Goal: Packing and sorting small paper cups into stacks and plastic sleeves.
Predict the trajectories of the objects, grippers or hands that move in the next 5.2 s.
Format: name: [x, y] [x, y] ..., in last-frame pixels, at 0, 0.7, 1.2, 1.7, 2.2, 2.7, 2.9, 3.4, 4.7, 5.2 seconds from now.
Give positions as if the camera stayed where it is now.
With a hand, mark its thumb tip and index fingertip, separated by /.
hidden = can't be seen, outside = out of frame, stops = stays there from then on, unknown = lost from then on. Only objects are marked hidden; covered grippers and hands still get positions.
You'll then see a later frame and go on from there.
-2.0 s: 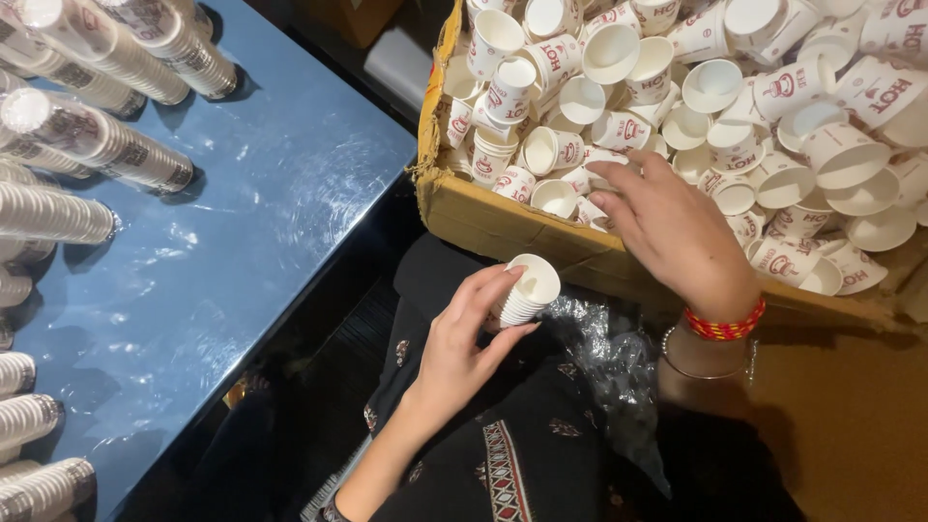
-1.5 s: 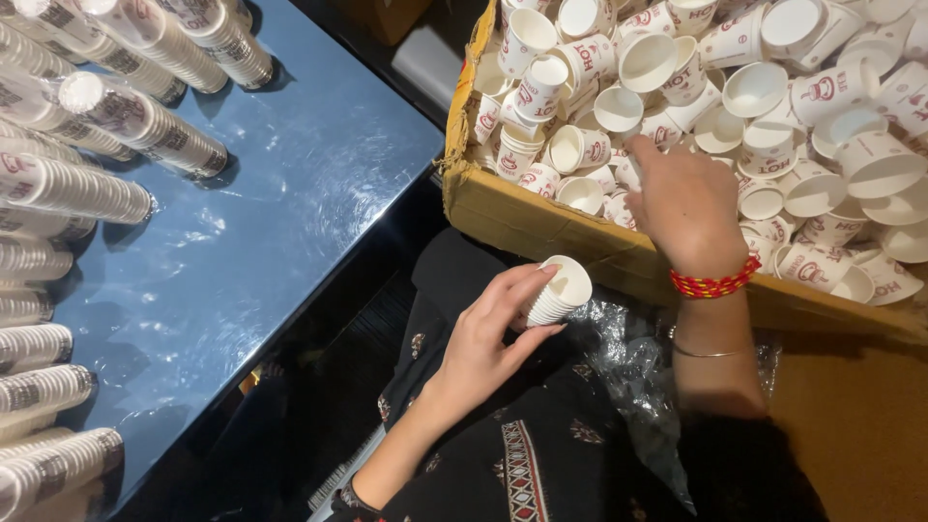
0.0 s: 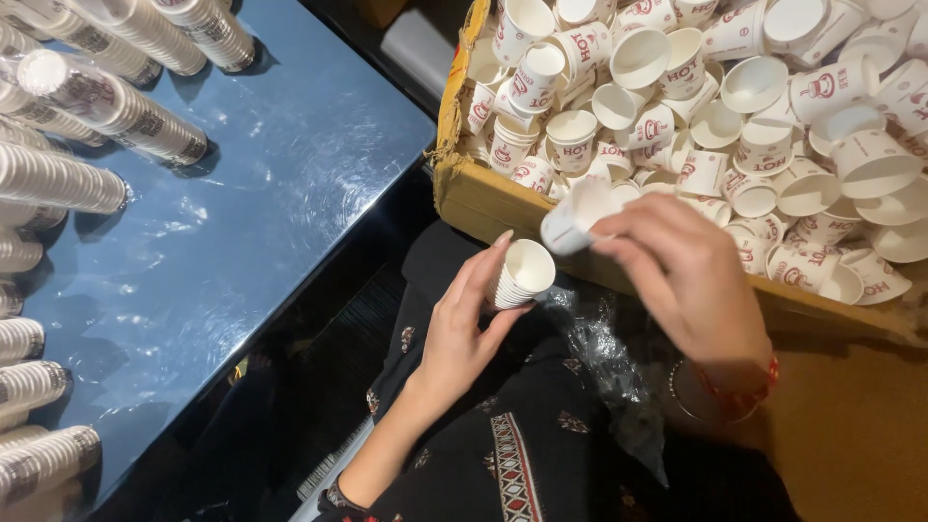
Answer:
stack of white paper cups: [521, 274] [525, 280] [512, 294] [514, 305] [532, 318] [537, 320] [544, 318] [547, 322] [537, 330] [521, 326]
small white printed paper cup: [571, 139] [583, 147] [534, 271] hidden hidden hidden hidden hidden hidden hidden
small white printed paper cup: hidden hidden hidden hidden hidden hidden hidden hidden [554, 269] [564, 287]
left hand: [528, 309]/[508, 238] [529, 319]/[522, 257] [544, 320]/[489, 242] [541, 321]/[516, 263] [557, 341]/[544, 276] [560, 342]/[551, 278] [565, 341]/[557, 279] [568, 344]/[562, 279] [559, 347]/[551, 297] [551, 339]/[529, 270]
right hand: [609, 240]/[606, 225] [588, 159]/[586, 141] [580, 298]/[561, 274] [662, 268]/[649, 260] [683, 206]/[696, 157] [876, 167]/outside [893, 190]/outside [753, 151]/[768, 90] [568, 280]/[553, 243] [554, 309]/[599, 260]

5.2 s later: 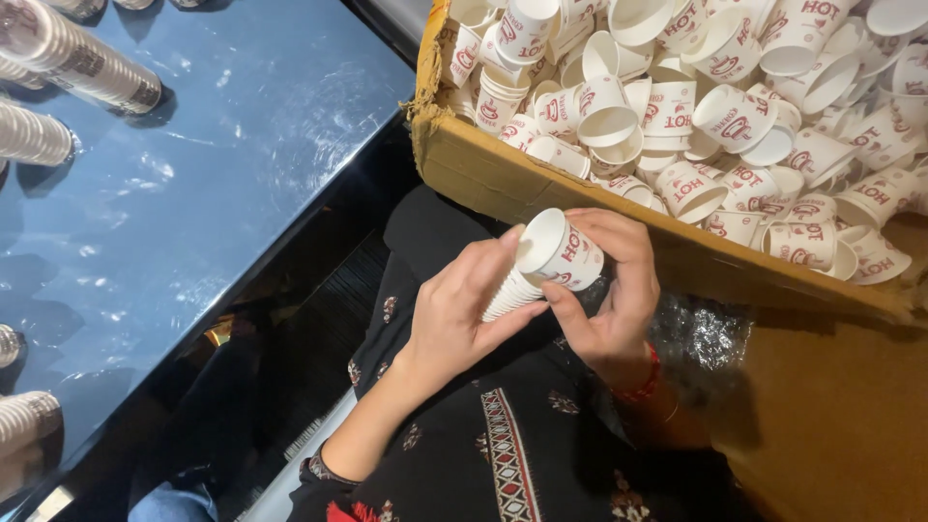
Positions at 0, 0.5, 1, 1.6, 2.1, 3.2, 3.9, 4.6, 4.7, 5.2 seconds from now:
stack of white paper cups: [512, 293] [513, 288] [513, 275] [524, 267] [522, 262] [538, 275] [544, 243] [488, 245] [476, 254] [497, 288]
small white printed paper cup: [558, 251] [533, 259] hidden hidden hidden hidden hidden hidden hidden hidden
small white printed paper cup: [605, 113] [605, 113] [614, 86] hidden hidden hidden hidden hidden hidden hidden
white printed paper cup: [734, 117] [734, 117] [734, 117] [734, 117] [715, 141] hidden hidden hidden hidden hidden
small white printed paper cup: hidden hidden hidden hidden hidden [661, 181] [573, 229] [524, 256] [511, 286] hidden
left hand: [543, 305]/[521, 232] [542, 312]/[514, 238] [536, 305]/[515, 235] [543, 298]/[526, 224] [540, 290]/[526, 210] [553, 308]/[543, 229] [558, 265]/[546, 195] [504, 270]/[481, 204] [495, 278]/[468, 214] [514, 316]/[496, 247]
right hand: [547, 274]/[596, 221] [541, 276]/[545, 272] [645, 119]/[637, 80] [612, 240]/[576, 195] [668, 151]/[707, 102] [659, 187]/[651, 160] [600, 192]/[592, 180] [522, 271]/[512, 250] [508, 308]/[501, 281] [510, 372]/[507, 270]

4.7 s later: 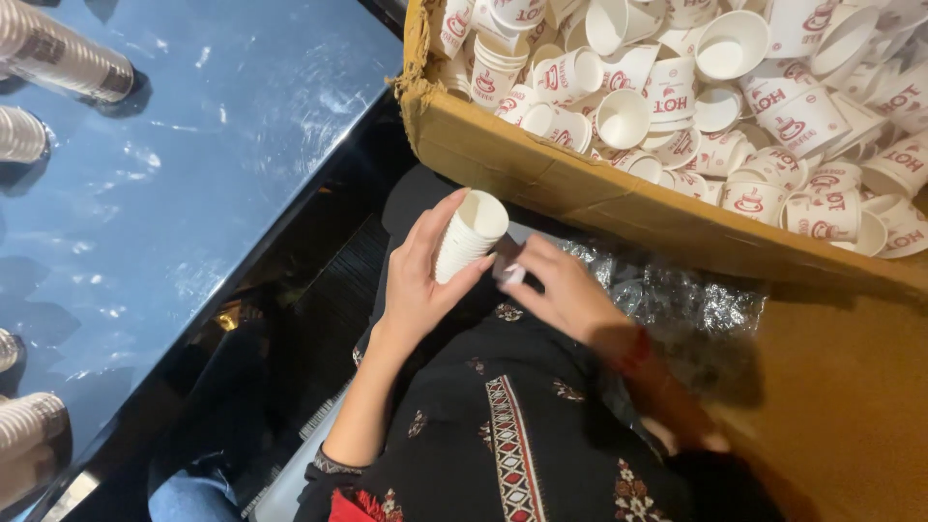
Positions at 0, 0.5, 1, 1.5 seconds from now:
stack of white paper cups: [470, 235] [492, 270] [467, 254] [453, 266]
small white printed paper cup: [638, 167] [638, 167] [552, 201] [468, 234]
left hand: [490, 259]/[460, 193] [510, 298]/[489, 228] [490, 284]/[457, 211] [481, 302]/[430, 215]
right hand: [506, 289]/[499, 262] [504, 357]/[499, 252] [570, 196]/[594, 144] [476, 282]/[460, 232]

